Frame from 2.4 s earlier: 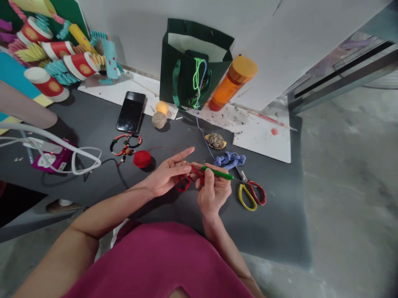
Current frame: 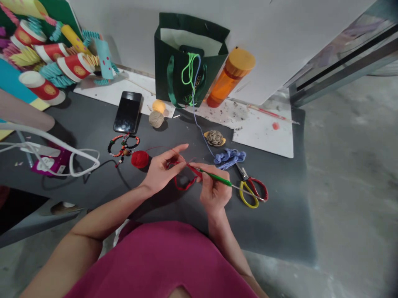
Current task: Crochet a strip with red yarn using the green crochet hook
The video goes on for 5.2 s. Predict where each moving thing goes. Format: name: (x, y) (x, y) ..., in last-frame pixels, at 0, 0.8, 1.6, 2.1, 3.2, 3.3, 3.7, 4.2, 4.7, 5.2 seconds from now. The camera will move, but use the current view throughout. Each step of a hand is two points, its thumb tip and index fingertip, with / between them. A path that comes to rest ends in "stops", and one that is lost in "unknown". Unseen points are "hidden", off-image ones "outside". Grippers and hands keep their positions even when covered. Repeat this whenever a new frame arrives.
green crochet hook: (218, 178) (216, 176) (211, 173) (214, 172) (215, 164) (209, 169) (218, 165) (223, 164) (224, 171) (207, 182)
left hand: (189, 164)/(189, 147) (188, 166)/(193, 150) (191, 168)/(193, 149) (190, 169)/(193, 149) (191, 176)/(197, 155) (193, 175)/(197, 154) (192, 171)/(195, 150) (190, 171)/(194, 150) (188, 169)/(192, 152) (188, 169)/(193, 149)
right hand: (203, 173)/(197, 170) (202, 171)/(200, 168) (197, 169)/(193, 166) (202, 168)/(198, 166) (209, 163)/(202, 165) (203, 165)/(198, 167) (211, 162)/(206, 164) (218, 163)/(210, 164) (207, 168)/(203, 168) (194, 173)/(191, 170)

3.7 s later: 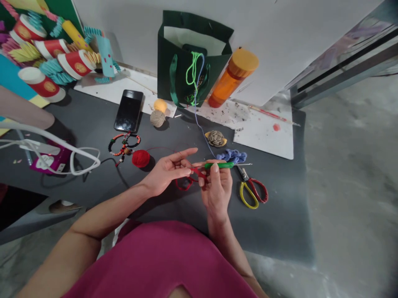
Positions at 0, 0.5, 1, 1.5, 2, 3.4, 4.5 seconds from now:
green crochet hook: (220, 166) (224, 165) (225, 171) (209, 182) (203, 186) (212, 176) (216, 170)
red yarn crochet strip: (197, 172) (198, 174) (197, 173) (190, 176) (188, 176) (191, 174) (195, 174)
left hand: (193, 171)/(196, 150) (191, 171)/(196, 150) (189, 169)/(194, 152) (190, 169)/(194, 149) (192, 168)/(186, 139) (191, 168)/(193, 149) (192, 173)/(196, 152)
right hand: (213, 163)/(207, 164) (220, 163)/(211, 164) (208, 168)/(204, 168) (195, 173)/(193, 170) (192, 173)/(190, 169) (199, 170)/(197, 168) (206, 167)/(199, 167)

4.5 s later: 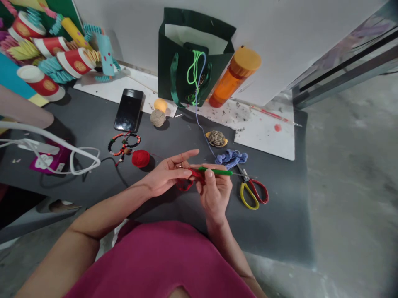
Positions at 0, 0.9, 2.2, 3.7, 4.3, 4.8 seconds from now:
green crochet hook: (217, 171) (218, 165) (222, 165) (217, 180) (225, 181) (229, 177)
left hand: (192, 173)/(197, 152) (192, 177)/(199, 156) (192, 171)/(197, 151) (190, 168)/(195, 148) (191, 165)/(190, 143) (191, 165)/(191, 142)
right hand: (206, 168)/(200, 168) (215, 163)/(207, 166) (220, 161)/(211, 164) (202, 174)/(200, 170) (212, 175)/(206, 170) (217, 173)/(215, 173)

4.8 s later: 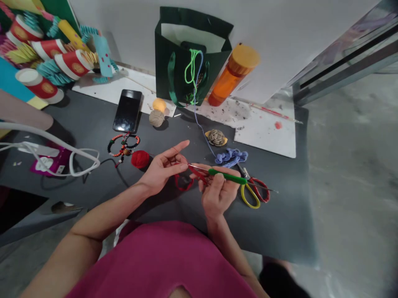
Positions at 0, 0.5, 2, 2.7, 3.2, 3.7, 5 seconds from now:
green crochet hook: (228, 176) (229, 177) (221, 178) (214, 175) (217, 176) (222, 165) (227, 166)
left hand: (190, 165)/(190, 142) (190, 165)/(189, 143) (190, 170)/(194, 149) (191, 168)/(192, 146) (190, 168)/(192, 148) (190, 171)/(195, 152) (191, 171)/(195, 151)
right hand: (216, 173)/(214, 172) (216, 174)/(214, 173) (206, 174)/(205, 171) (200, 171)/(196, 168) (204, 170)/(200, 168) (215, 165)/(207, 165) (220, 164)/(214, 166)

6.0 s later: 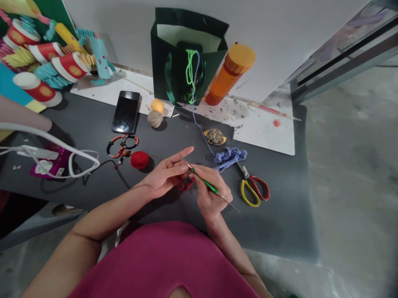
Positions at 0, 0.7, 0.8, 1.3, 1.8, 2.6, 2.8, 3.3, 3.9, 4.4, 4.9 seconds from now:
green crochet hook: (208, 185) (223, 167) (221, 168) (226, 168) (229, 174) (206, 189) (214, 179) (226, 170) (213, 176) (217, 174) (217, 164)
red yarn crochet strip: (188, 177) (197, 170) (197, 171) (197, 173) (196, 173) (186, 177) (190, 174) (194, 175) (190, 174) (193, 172) (195, 178)
right hand: (194, 175)/(191, 172) (215, 162)/(209, 165) (213, 164)/(207, 166) (219, 164)/(213, 168) (217, 169)/(212, 171) (190, 176)/(191, 175) (197, 173)/(200, 173) (215, 167)/(213, 168) (197, 172)/(198, 170) (202, 170)/(201, 169) (209, 162)/(204, 164)

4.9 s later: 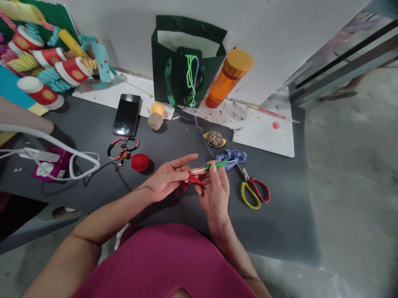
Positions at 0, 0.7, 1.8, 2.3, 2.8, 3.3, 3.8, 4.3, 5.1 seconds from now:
green crochet hook: (216, 166) (221, 166) (210, 183) (223, 167) (214, 173) (214, 178) (216, 165) (223, 164) (251, 189)
red yarn crochet strip: (195, 180) (197, 175) (188, 178) (195, 175) (192, 173) (192, 174) (195, 180) (213, 172) (237, 200)
left hand: (191, 176)/(195, 156) (191, 173)/(194, 154) (190, 171)/(194, 154) (189, 171)/(194, 155) (191, 172)/(193, 152) (190, 172)/(191, 152) (192, 177)/(196, 159) (176, 155)/(182, 162) (134, 164)/(138, 153)
right hand: (209, 164)/(204, 166) (213, 165)/(209, 166) (195, 175)/(195, 174) (216, 164)/(211, 166) (201, 170)/(199, 170) (199, 173)/(198, 171) (210, 164)/(203, 167) (225, 163)/(215, 164) (251, 187)/(246, 181)

